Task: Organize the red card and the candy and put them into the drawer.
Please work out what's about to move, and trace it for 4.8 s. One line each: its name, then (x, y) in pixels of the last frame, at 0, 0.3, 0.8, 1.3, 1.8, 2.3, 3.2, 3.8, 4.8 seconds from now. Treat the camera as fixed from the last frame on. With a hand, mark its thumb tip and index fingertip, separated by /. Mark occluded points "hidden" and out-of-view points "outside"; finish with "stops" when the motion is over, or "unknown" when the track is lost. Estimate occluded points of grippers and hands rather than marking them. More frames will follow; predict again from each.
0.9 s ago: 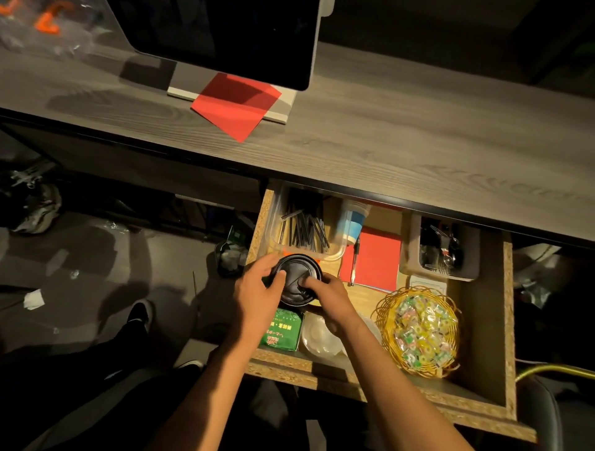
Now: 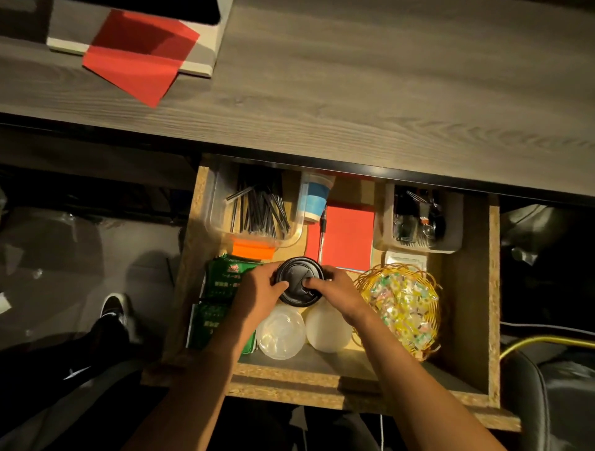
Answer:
stack of red cards: (341, 237) (341, 237) (341, 237) (345, 230) (341, 231) (341, 232) (348, 237) (345, 220) (345, 220)
black pen: (322, 236) (322, 236) (322, 236) (323, 223) (341, 228) (359, 228) (365, 233) stops
left hand: (285, 283)/(287, 264) (287, 279)/(283, 260) (284, 264)/(279, 262) (329, 232)/(335, 241) (319, 234)/(316, 225) (336, 223)/(307, 223) (357, 224)/(359, 219) (295, 348)/(300, 341) (244, 407)/(264, 399)
right hand: (305, 282)/(305, 272) (299, 284)/(298, 274) (320, 259)/(316, 260) (322, 244)/(325, 250) (336, 244)/(337, 254) (358, 243)/(365, 241) (392, 239)/(387, 229) (408, 356)/(384, 345) (428, 438)/(385, 404)

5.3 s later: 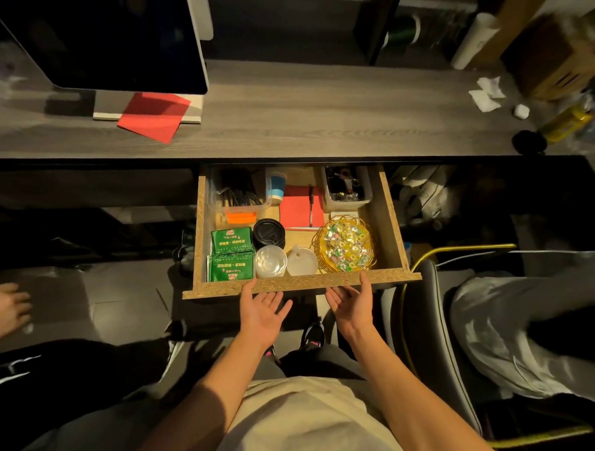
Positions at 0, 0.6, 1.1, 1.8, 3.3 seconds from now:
wooden drawer: (297, 228) (297, 213) (298, 216) (295, 202) hidden
left hand: (260, 279)/(266, 293) (264, 265)/(268, 271) (278, 233)/(280, 250) (272, 196)/(279, 207) (278, 149)/(283, 173)
right hand: (357, 272)/(336, 279) (359, 256)/(338, 263) (344, 241)/(335, 245) (349, 196)/(329, 202) (323, 153)/(316, 169)

